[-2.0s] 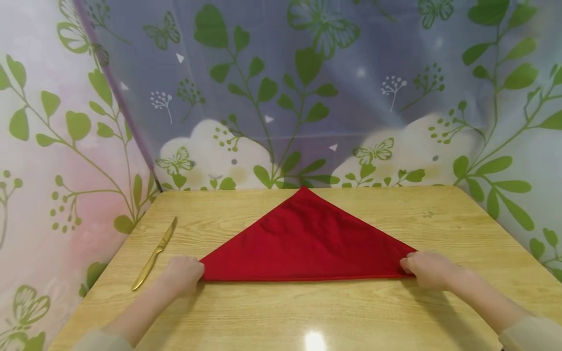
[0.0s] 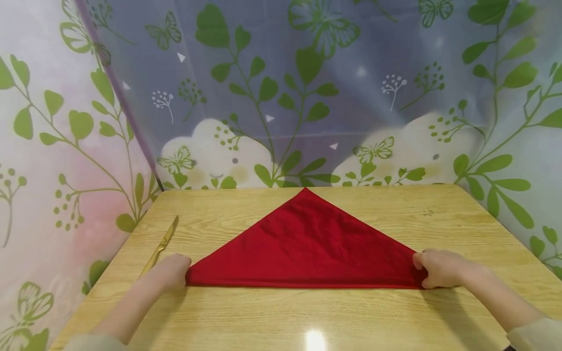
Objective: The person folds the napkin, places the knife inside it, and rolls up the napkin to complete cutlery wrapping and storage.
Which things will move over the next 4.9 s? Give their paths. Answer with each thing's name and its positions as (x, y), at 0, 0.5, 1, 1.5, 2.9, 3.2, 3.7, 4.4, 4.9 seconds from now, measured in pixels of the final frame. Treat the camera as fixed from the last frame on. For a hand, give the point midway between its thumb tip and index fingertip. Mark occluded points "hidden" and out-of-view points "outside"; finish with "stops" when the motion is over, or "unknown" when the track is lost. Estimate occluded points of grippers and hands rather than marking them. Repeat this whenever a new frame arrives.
gold table knife: (159, 251) (159, 251) hidden hidden (234, 226) (272, 237) (301, 256) (314, 274) (314, 275)
left hand: (189, 272) (164, 263) unknown
right hand: (415, 273) (414, 269) (400, 272) (397, 269) (391, 266) stops

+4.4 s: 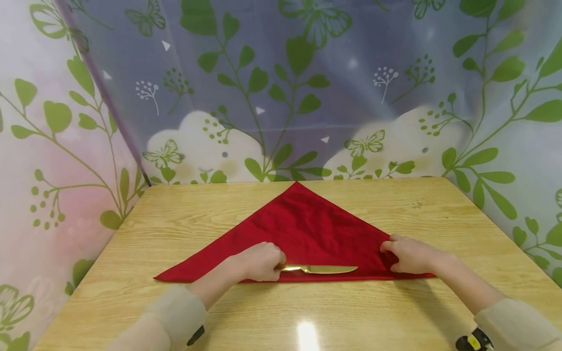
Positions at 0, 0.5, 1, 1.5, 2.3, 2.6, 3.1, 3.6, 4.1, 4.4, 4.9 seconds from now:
left hand: (274, 264) (273, 265) (260, 259) unknown
right hand: (381, 259) (381, 259) (384, 259) (401, 256) (404, 255) (403, 254) (399, 254) (398, 254) (396, 254) (387, 249) (343, 230)

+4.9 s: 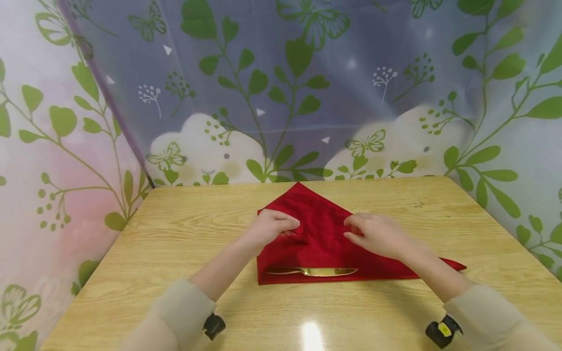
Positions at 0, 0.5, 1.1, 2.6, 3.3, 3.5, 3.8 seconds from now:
left hand: (298, 222) (307, 222) (290, 260) (277, 266) (279, 274) stops
right hand: (343, 230) (312, 233) (319, 225) (341, 257) (348, 265) stops

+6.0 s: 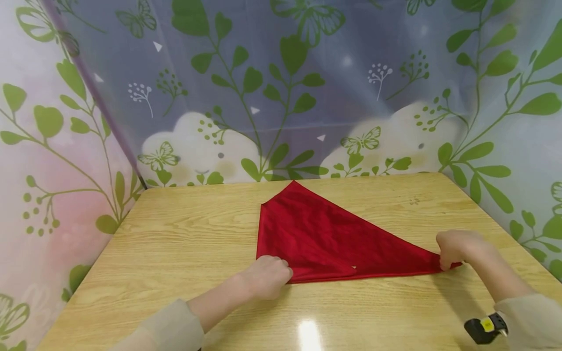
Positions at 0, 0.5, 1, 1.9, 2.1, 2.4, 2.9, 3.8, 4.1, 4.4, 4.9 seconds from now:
left hand: (278, 276) (278, 276) (278, 275) (277, 275) (277, 275) (284, 270) (305, 242) (289, 235) (280, 240) (272, 251) (254, 270)

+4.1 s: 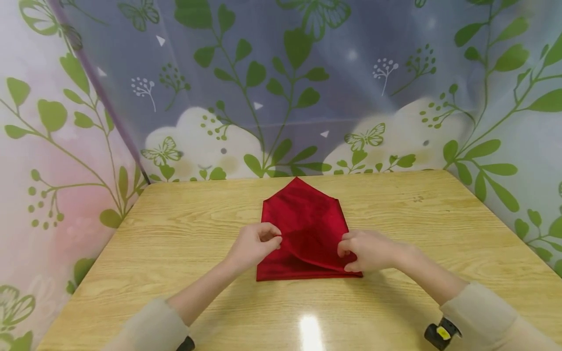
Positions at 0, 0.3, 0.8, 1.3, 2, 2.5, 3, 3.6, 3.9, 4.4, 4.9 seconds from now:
left hand: (282, 237) (274, 248) (257, 266) (261, 272) (280, 272) (276, 270) (277, 270) (279, 269) (277, 270) (276, 273) (276, 265)

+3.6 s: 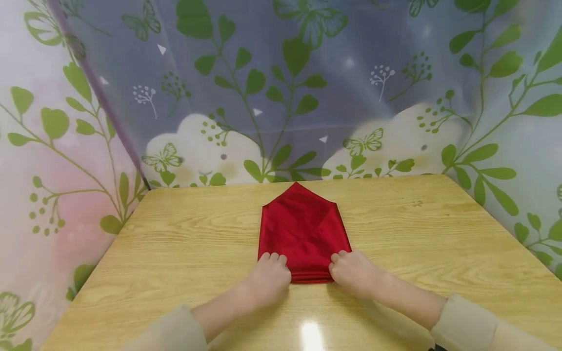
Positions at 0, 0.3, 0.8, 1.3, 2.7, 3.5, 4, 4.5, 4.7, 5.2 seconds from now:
left hand: (278, 274) (277, 275) (276, 278) (276, 269) (271, 265) (272, 259) (269, 255) (274, 251) (275, 258) (272, 262)
right hand: (338, 270) (338, 270) (337, 267) (336, 266) (334, 265) (330, 258) (330, 254) stops

